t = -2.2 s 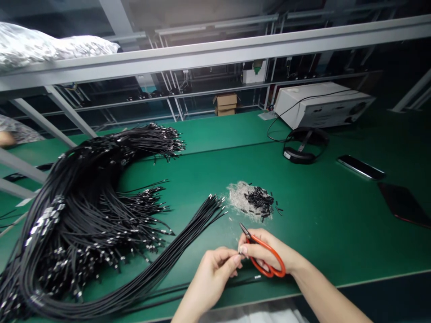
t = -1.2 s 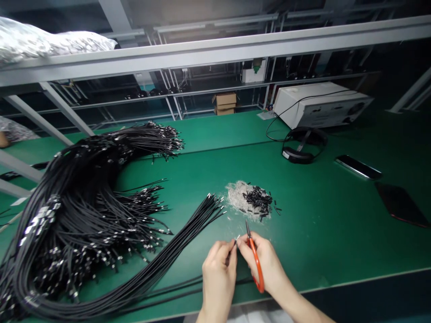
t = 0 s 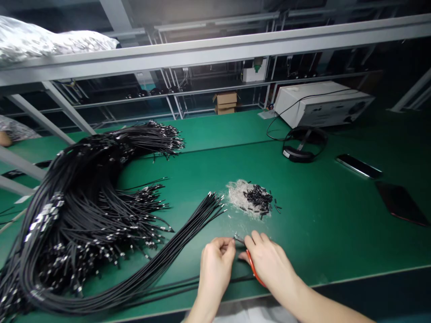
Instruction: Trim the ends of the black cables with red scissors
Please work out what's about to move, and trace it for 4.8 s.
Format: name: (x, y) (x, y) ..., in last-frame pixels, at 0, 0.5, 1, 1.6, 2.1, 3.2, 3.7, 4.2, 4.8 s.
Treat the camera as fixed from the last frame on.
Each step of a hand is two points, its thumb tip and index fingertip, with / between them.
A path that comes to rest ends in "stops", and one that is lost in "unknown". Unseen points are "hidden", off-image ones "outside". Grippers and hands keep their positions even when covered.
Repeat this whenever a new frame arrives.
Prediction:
red scissors: (251, 258) (249, 253) (260, 247) (258, 258) (257, 255) (249, 256) (260, 256) (271, 255) (242, 228)
black cable: (227, 248) (228, 247) (230, 244) (227, 251) (227, 247) (227, 251) (230, 252) (226, 277) (226, 277)
left hand: (235, 239)/(237, 245) (235, 239)/(238, 245) (236, 243)/(235, 241) (231, 248)/(237, 251) (233, 247)/(236, 247) (236, 244)/(237, 250) (240, 252)/(240, 254) (203, 227)/(205, 228) (198, 228)/(200, 227)
right hand: (246, 253)/(249, 248) (253, 242)/(249, 245) (244, 231)/(244, 234) (238, 243)/(238, 248) (240, 238)/(239, 244) (248, 245)/(248, 250) (243, 242)/(245, 249) (248, 243)/(251, 241) (228, 211)/(230, 219)

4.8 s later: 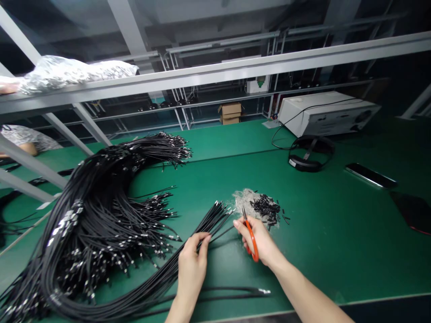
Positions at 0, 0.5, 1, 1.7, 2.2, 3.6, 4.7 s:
red scissors: (251, 237) (256, 244) (252, 257) (261, 266) (262, 263) (271, 261) (270, 262)
black cable: (221, 233) (236, 239) (238, 251) (238, 254) (239, 253) (239, 256) (241, 258)
left hand: (207, 236)/(208, 235) (237, 242)/(241, 234) (240, 249)/(246, 248) (243, 247)/(246, 256) (244, 247)/(247, 256) (244, 254)/(250, 263) (248, 255)/(253, 259)
right hand: (236, 220)/(238, 228) (242, 224)/(244, 234) (250, 241)/(247, 247) (254, 255)/(256, 254) (256, 253)/(260, 252) (248, 246)/(248, 253) (249, 243)/(251, 251)

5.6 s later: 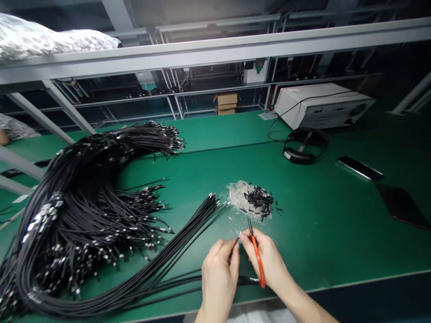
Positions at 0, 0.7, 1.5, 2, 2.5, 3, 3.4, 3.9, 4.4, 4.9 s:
red scissors: (257, 256) (255, 256) (254, 254) (256, 255) (248, 257) (253, 263) (252, 258) (262, 251) (262, 254) (260, 259)
left hand: (236, 246)/(239, 241) (234, 245)/(236, 245) (235, 245)/(236, 249) (235, 246)/(237, 248) (234, 247)/(237, 250) (234, 242)/(237, 246) stops
right hand: (241, 235)/(242, 242) (237, 234)/(237, 238) (238, 234)/(237, 239) (240, 234)/(238, 238) (241, 244)/(242, 251) (245, 251)/(248, 249) (251, 242)/(250, 248) (246, 233)/(247, 239) (243, 234)/(242, 244) (242, 240)/(240, 242)

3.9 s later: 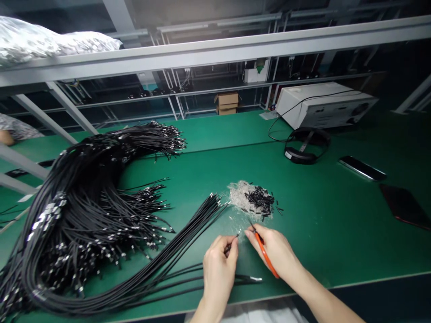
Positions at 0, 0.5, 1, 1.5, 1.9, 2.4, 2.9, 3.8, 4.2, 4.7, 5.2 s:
red scissors: (263, 250) (263, 254) (260, 258) (261, 257) (255, 260) (258, 262) (282, 266) (255, 244) (253, 255) (266, 254) (258, 256)
black cable: (231, 245) (232, 246) (233, 249) (230, 251) (230, 254) (232, 254) (241, 272) (246, 278) stops
black cable: hidden hidden hidden hidden hidden hidden hidden (230, 236) (233, 247) stops
left hand: (236, 240)/(240, 245) (238, 246)/(243, 245) (238, 246)/(241, 247) (237, 245)/(241, 253) (237, 247)/(240, 254) (238, 247)/(241, 251) (236, 271)/(245, 267) (236, 235)/(240, 236) (239, 243)/(244, 248) stops
right hand: (247, 232)/(248, 239) (243, 233)/(242, 244) (242, 239)/(240, 242) (249, 242)/(252, 244) (248, 245)/(250, 251) (249, 243)/(252, 251) (264, 253)/(267, 255) (239, 227)/(240, 233) (245, 239)/(245, 246) (253, 240)/(255, 243) (252, 241)/(254, 245)

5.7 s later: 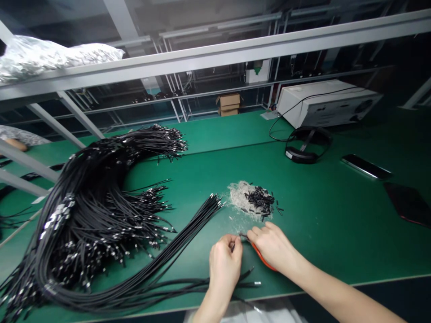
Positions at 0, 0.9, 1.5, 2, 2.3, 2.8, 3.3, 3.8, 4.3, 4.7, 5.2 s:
red scissors: (257, 251) (270, 255) (269, 259) (267, 256) (266, 255) (266, 254) (268, 255) (258, 253) (259, 250) (266, 244) (287, 269)
black cable: (233, 245) (240, 250) (240, 243) (237, 247) (236, 246) (234, 246) (233, 239) (238, 236) (238, 234) (240, 235) (242, 253)
left hand: (238, 237)/(242, 245) (245, 247)/(251, 263) (246, 246)/(246, 250) (244, 246)/(247, 249) (244, 244)/(247, 249) (243, 242)/(246, 244) (244, 237)/(242, 236) (245, 233)/(244, 237) (245, 233)/(244, 237) (243, 234)/(242, 236) (201, 227)/(204, 228)
right hand: (256, 236)/(253, 242) (247, 243)/(245, 250) (251, 232)/(245, 237) (247, 238)/(247, 242) (247, 236)/(246, 239) (246, 236)/(247, 241) (251, 240)/(254, 240) (251, 237)/(254, 242) (254, 233)/(255, 240) (246, 227)/(248, 234) (265, 257)/(272, 264)

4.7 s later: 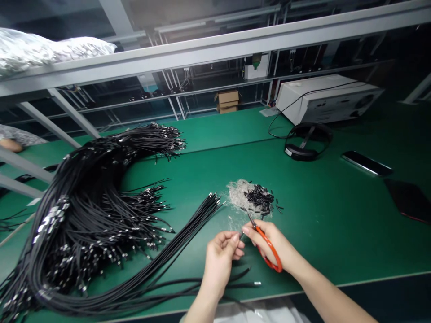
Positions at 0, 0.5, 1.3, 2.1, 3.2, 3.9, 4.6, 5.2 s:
red scissors: (265, 244) (287, 269) (252, 236) (259, 257) (268, 236) (256, 252) (263, 252) (252, 253)
black cable: (238, 240) (240, 260) (240, 260) (240, 260) (240, 260) (240, 260) (240, 260) hidden
black cable: hidden (211, 217) (222, 226) (231, 245) (233, 239) (231, 244) stops
left hand: (242, 235)/(241, 236) (200, 228)/(202, 228) (213, 235)/(216, 233) (236, 241)/(239, 248) (240, 237)/(239, 241) (240, 241)/(239, 245) (238, 237)/(241, 247) (240, 238)/(241, 246)
right hand: (245, 228)/(247, 234) (265, 257)/(272, 264) (236, 219)/(236, 220) (246, 245)/(252, 244) (249, 226)/(252, 225) (237, 232)/(241, 241) (248, 239)/(253, 240) (244, 242)/(249, 243)

